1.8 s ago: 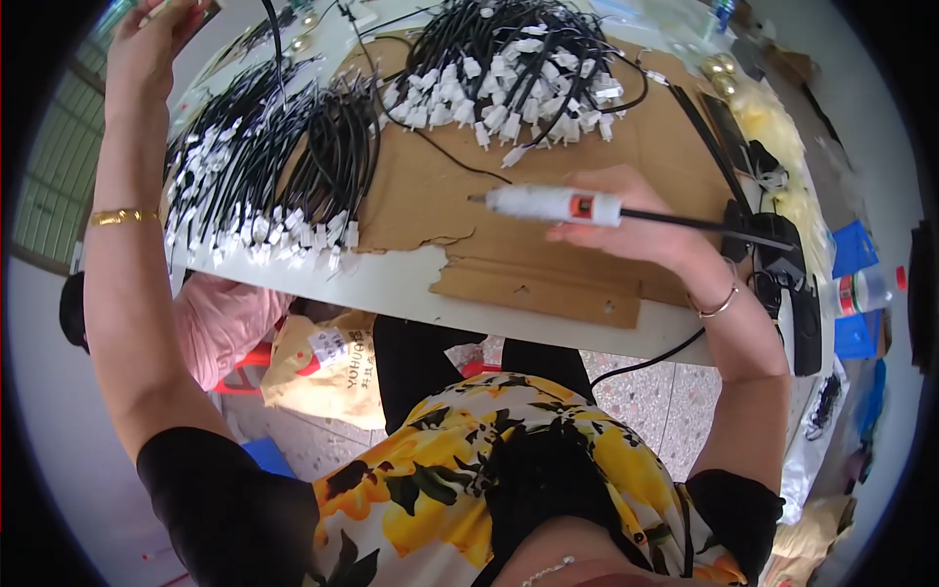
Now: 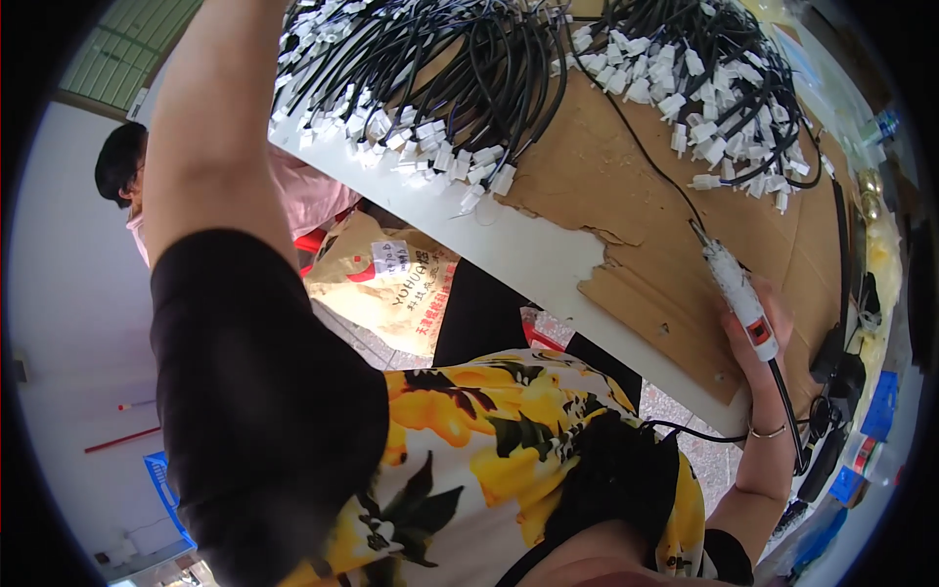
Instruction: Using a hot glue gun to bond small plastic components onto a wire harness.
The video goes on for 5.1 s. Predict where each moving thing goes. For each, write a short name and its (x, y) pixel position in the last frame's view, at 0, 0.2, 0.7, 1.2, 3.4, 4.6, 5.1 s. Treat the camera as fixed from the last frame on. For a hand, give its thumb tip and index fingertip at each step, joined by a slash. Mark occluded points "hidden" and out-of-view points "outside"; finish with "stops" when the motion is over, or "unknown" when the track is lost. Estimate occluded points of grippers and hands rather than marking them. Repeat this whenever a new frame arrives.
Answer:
white hot glue gun: (738, 298) (740, 295) (742, 286) (744, 286) (717, 284) (730, 295) (743, 292)
black cable with white connector: hidden hidden (299, 75) (332, 76) hidden hidden hidden
black cable with white connector: hidden hidden hidden hidden outside outside (709, 74)

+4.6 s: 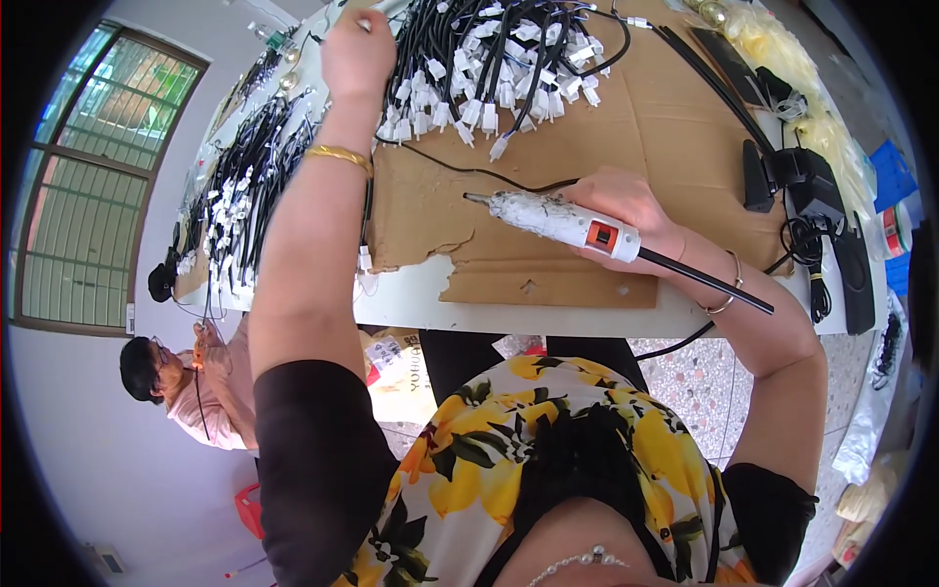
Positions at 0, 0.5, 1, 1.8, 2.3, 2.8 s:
white hot glue gun: (563, 223) (577, 210) (619, 153) (621, 148) (581, 103) (564, 112)
black cable with white connector: (396, 12) (445, 72) (475, 75) (475, 63) (470, 65) (466, 66)
left hand: (382, 10)/(372, 18) (442, 106)/(453, 96) (480, 132)/(489, 105) (496, 138)/(500, 113) (472, 131)/(468, 115) (469, 134)/(463, 123)
right hand: (574, 235)/(569, 203) (578, 233)/(575, 200) (591, 194)/(587, 156) (591, 187)/(591, 139) (561, 141)/(566, 112) (549, 151)/(553, 127)

